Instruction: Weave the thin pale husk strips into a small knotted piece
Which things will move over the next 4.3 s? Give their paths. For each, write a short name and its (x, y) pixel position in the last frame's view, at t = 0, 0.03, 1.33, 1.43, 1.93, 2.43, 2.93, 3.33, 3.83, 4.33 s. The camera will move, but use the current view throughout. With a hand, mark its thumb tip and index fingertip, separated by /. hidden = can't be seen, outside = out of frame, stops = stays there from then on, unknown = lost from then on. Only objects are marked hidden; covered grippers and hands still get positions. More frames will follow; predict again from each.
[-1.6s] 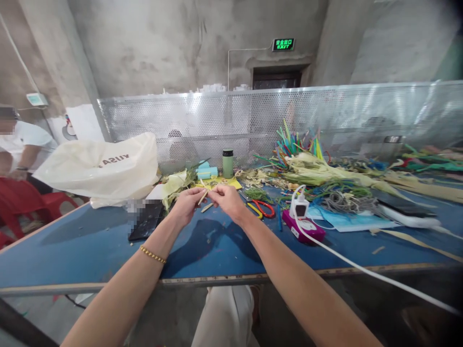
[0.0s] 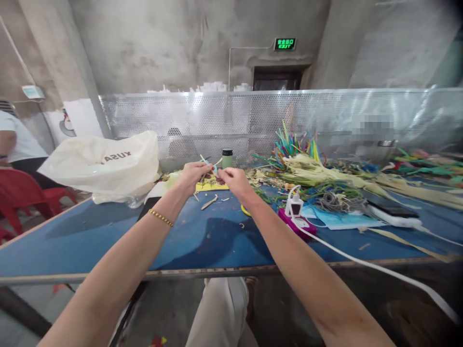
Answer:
thin pale husk strips: (214, 168) (215, 169) (209, 196) (209, 195) (209, 194) (214, 190) (217, 186) (218, 185) (212, 183) (219, 182)
right hand: (216, 172)/(217, 181) (216, 171)/(217, 179) (207, 193)/(211, 199) (207, 192)/(212, 198) (209, 189)/(214, 196) (215, 180)/(220, 188) (217, 173)/(223, 182) (216, 173)/(222, 183) (214, 184)/(212, 182) (218, 177)/(219, 178)

